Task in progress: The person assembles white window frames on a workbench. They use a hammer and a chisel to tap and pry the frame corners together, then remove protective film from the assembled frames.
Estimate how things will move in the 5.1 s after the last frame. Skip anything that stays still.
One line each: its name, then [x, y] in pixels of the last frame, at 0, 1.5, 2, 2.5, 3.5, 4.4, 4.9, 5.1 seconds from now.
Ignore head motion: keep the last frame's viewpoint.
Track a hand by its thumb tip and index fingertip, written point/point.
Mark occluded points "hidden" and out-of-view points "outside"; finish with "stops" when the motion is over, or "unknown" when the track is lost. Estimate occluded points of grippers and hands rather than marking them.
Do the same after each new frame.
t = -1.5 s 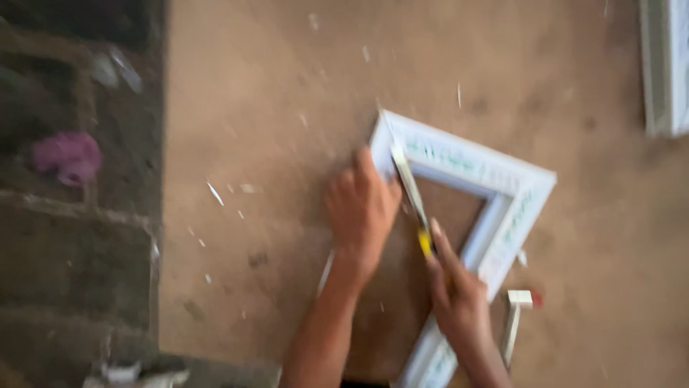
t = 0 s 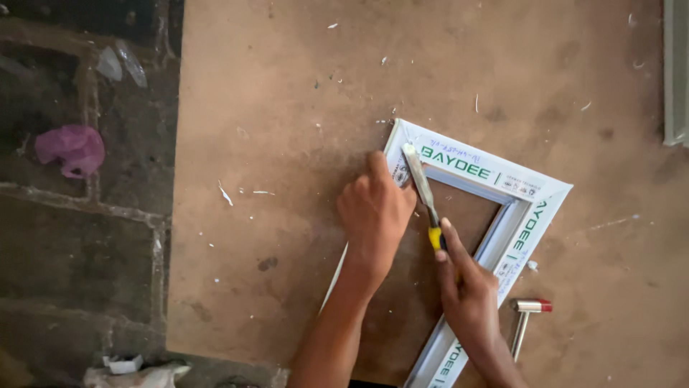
chisel with yellow and black handle: [434, 224] [432, 235] [420, 206] [512, 130] [561, 196] [523, 185] stops
left hand: [413, 185]/[381, 180] [397, 189]/[377, 178] [399, 175]/[375, 173] [410, 174]/[373, 152] [433, 148]/[402, 133] [415, 154]/[410, 145] [414, 155]/[410, 144] [420, 150]/[413, 146]
right hand: [441, 265]/[450, 231] [441, 253]/[448, 217] [434, 243]/[438, 206] [505, 182]/[506, 149] [535, 236]/[557, 201] [503, 229]/[525, 195] stops

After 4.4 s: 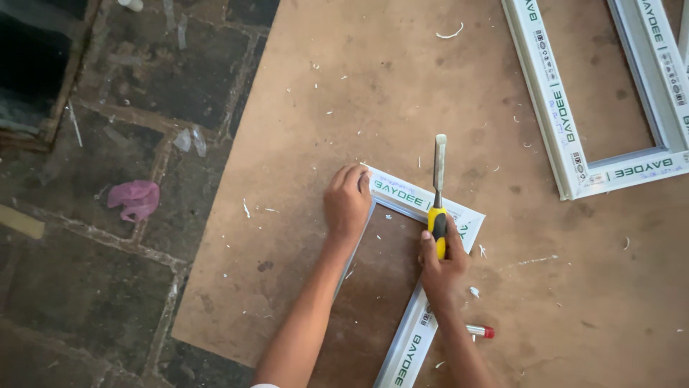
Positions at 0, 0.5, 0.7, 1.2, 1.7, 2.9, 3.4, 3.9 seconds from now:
chisel with yellow and black handle: [438, 205] [438, 205] [436, 206] [436, 204] [433, 203] [437, 199] [425, 180] [469, 299]
left hand: [366, 174]/[363, 168] [366, 175]/[363, 168] [370, 172]/[365, 170] [352, 165]/[346, 166] [368, 165]/[364, 157] [362, 153]/[354, 157] [371, 218]/[337, 192] outside
right hand: [425, 234]/[443, 215] [427, 234]/[444, 215] [426, 234]/[442, 215] [425, 234]/[442, 215] [424, 232]/[441, 214] [426, 227]/[449, 209] [412, 215]/[431, 199] [463, 334]/[457, 328]

